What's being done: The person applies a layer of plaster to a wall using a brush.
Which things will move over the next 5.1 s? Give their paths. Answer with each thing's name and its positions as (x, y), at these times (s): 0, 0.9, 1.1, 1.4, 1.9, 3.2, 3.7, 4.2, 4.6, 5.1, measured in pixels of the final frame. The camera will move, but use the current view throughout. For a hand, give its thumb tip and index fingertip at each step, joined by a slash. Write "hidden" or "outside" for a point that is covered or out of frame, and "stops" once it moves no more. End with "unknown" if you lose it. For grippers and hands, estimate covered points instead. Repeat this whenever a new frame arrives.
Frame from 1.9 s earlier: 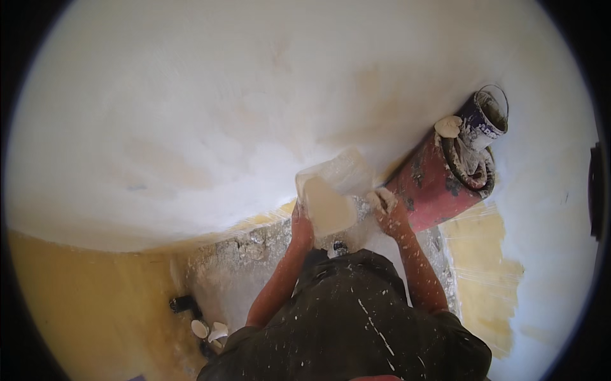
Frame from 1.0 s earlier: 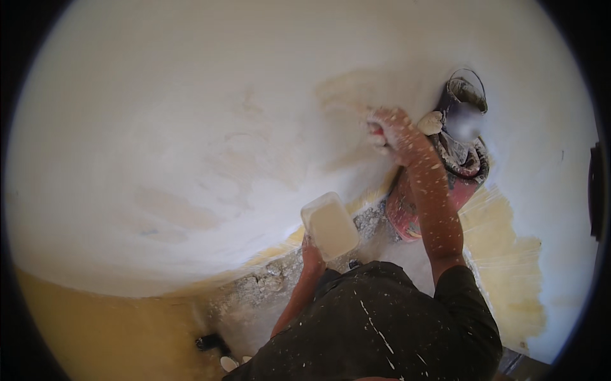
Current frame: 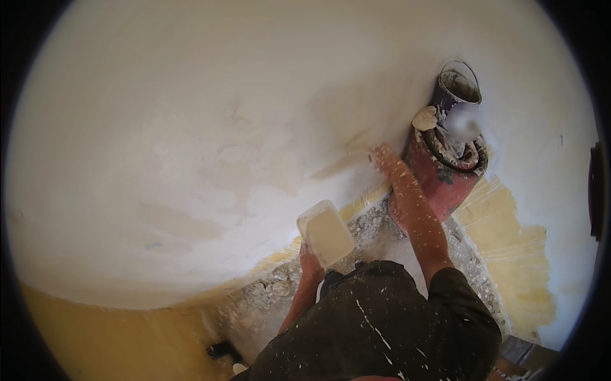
wide plaster-covered brush: (363, 145) (367, 166) (361, 111) (348, 96) (358, 164) (335, 76) (364, 188) (335, 84) (365, 187) (335, 83)
right hand: (370, 166)/(368, 160) (374, 174)/(369, 169) (381, 143)/(374, 131) (375, 131)/(370, 125) (366, 187)/(362, 179) (365, 122)/(356, 117) (363, 195)/(361, 192) (362, 126)/(353, 122) (373, 186)/(372, 190) (367, 123)/(356, 118)

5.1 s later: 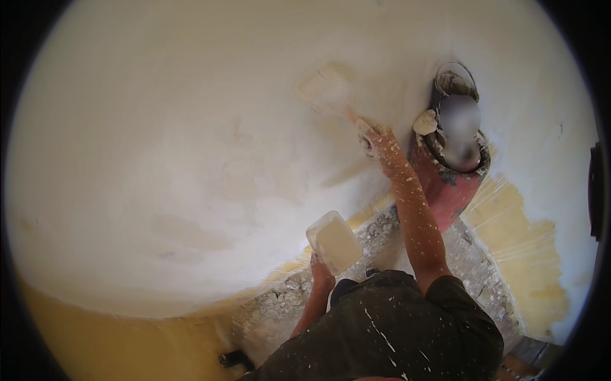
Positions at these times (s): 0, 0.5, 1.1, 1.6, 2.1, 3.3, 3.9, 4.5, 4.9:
white plastic tub of plaster: (334, 243) (329, 254) (364, 267) (379, 259) (378, 234) (372, 277) (384, 278) (374, 275) (375, 288)
wide plaster-covered brush: (331, 95) (371, 212) (379, 273) (396, 261) (400, 196) (364, 148) (380, 202) (356, 179) (351, 184)
left hand: (316, 252)/(321, 246) (316, 268)/(312, 258) (346, 277)/(346, 268) (364, 272)/(358, 262) (377, 260)/(364, 249) (370, 293)/(359, 287) (390, 291)/(376, 287) (375, 291)/(365, 286) (372, 303)/(363, 298)
right hand: (364, 131)/(354, 127) (379, 223)/(380, 224) (404, 281)/(404, 271) (411, 263)/(411, 254) (417, 208)/(414, 206) (383, 160)/(381, 163) (386, 211)/(386, 213) (363, 184)/(365, 186) (361, 199)/(359, 200)

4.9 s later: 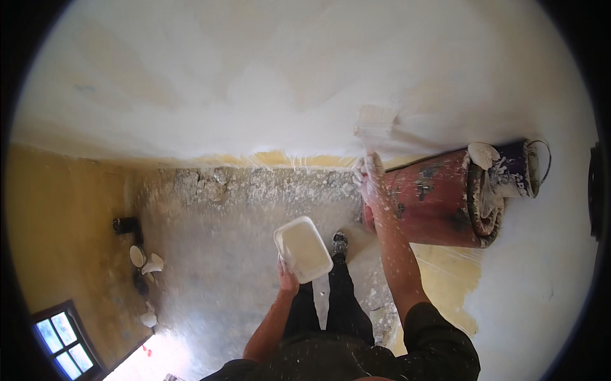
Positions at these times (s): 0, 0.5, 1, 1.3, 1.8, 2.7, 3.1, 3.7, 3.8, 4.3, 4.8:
white plastic tub of plaster: (304, 250) (295, 250) (284, 250) (281, 255) (280, 242) (228, 246) (223, 242) (229, 237) (229, 236) (227, 245) (196, 245)
wide plaster-covered brush: (374, 130) (336, 166) (372, 101) (324, 133) (322, 116) (276, 136) (268, 108) (257, 148) (247, 132) (254, 138) (224, 142)
left hand: (291, 264)/(285, 251) (281, 264)/(279, 253) (271, 268)/(262, 255) (271, 274)/(262, 261) (269, 262)/(263, 249) (213, 261)/(211, 250) (213, 258)/(205, 244) (216, 256)/(210, 241) (217, 254)/(211, 240) (216, 261)/(211, 247) (184, 256)/(180, 245)
right hand: (372, 157)/(366, 154) (336, 170)/(337, 176) (361, 155)/(354, 146) (322, 161)/(317, 164) (322, 144)/(314, 144) (280, 152)/(279, 160) (262, 151)/(261, 150) (257, 158)/(256, 165) (247, 151)/(245, 157) (251, 159)/(248, 162) (223, 158)/(223, 165)

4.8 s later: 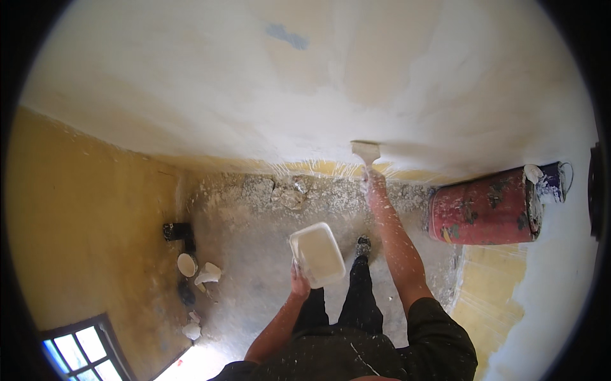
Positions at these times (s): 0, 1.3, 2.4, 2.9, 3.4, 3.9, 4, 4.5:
white plastic tub of plaster: (318, 255) (303, 242) (252, 244) (250, 245) (251, 246) (249, 236) (246, 234) (229, 240)
wide plaster-covered brush: (367, 153) (341, 140) (302, 140) (268, 120) (276, 164) (197, 97) (201, 84) (282, 173)
left hand: (302, 268)/(295, 257) (291, 261)/(285, 249) (238, 254)/(237, 245) (236, 256)/(233, 245) (238, 260)/(234, 248) (234, 248)/(234, 238) (229, 244)/(232, 235) (215, 250)/(214, 239)
right hand: (367, 169)/(362, 176) (345, 163)/(336, 169) (298, 162)/(296, 165) (269, 147)/(266, 153) (275, 175)/(273, 180) (196, 138)/(197, 140) (204, 129)/(201, 131) (280, 187)/(283, 185)

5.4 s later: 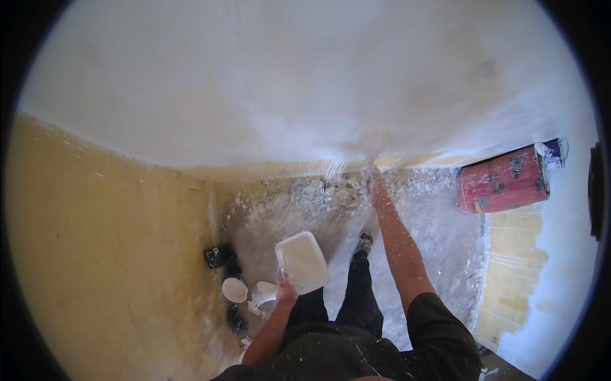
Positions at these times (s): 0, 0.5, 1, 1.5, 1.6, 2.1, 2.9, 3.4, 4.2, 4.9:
white plastic tub of plaster: (303, 263) (324, 266) (338, 275) (339, 276) (340, 275) (347, 270) (344, 273) (339, 274) (335, 274) (333, 274)
wide plaster-covered brush: (372, 148) (380, 130) (366, 142) (361, 158) (362, 153) (408, 124) (361, 153) (375, 132) (359, 140) (341, 181)
left hand: (290, 281)/(284, 269) (304, 274)/(306, 267) (318, 279)/(321, 273) (321, 280)/(323, 273) (323, 279)/(325, 272) (329, 276)/(330, 269) (326, 280)/(326, 272) (319, 282)/(320, 275) stops
right hand: (371, 166)/(366, 170) (390, 156)/(383, 158) (369, 157)/(362, 161) (363, 165)/(364, 168) (365, 157)/(365, 159) (400, 162)/(394, 153) (363, 163)/(361, 166) (375, 157)/(368, 158) (367, 161)/(364, 163) (346, 186)/(344, 193)

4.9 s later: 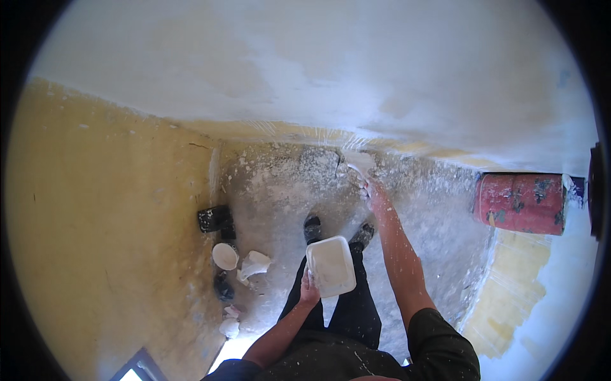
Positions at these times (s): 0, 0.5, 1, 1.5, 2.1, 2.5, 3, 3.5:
wide plaster-covered brush: (360, 162) (408, 94) (360, 129) (365, 124) (387, 114) (365, 152) (437, 89) (376, 151)
right hand: (365, 170)/(362, 177) (402, 148)/(391, 140) (359, 150)/(354, 156) (368, 137)/(361, 140) (382, 146)/(375, 151) (370, 162)/(368, 171) (406, 149)/(407, 133) (374, 159)/(368, 163)

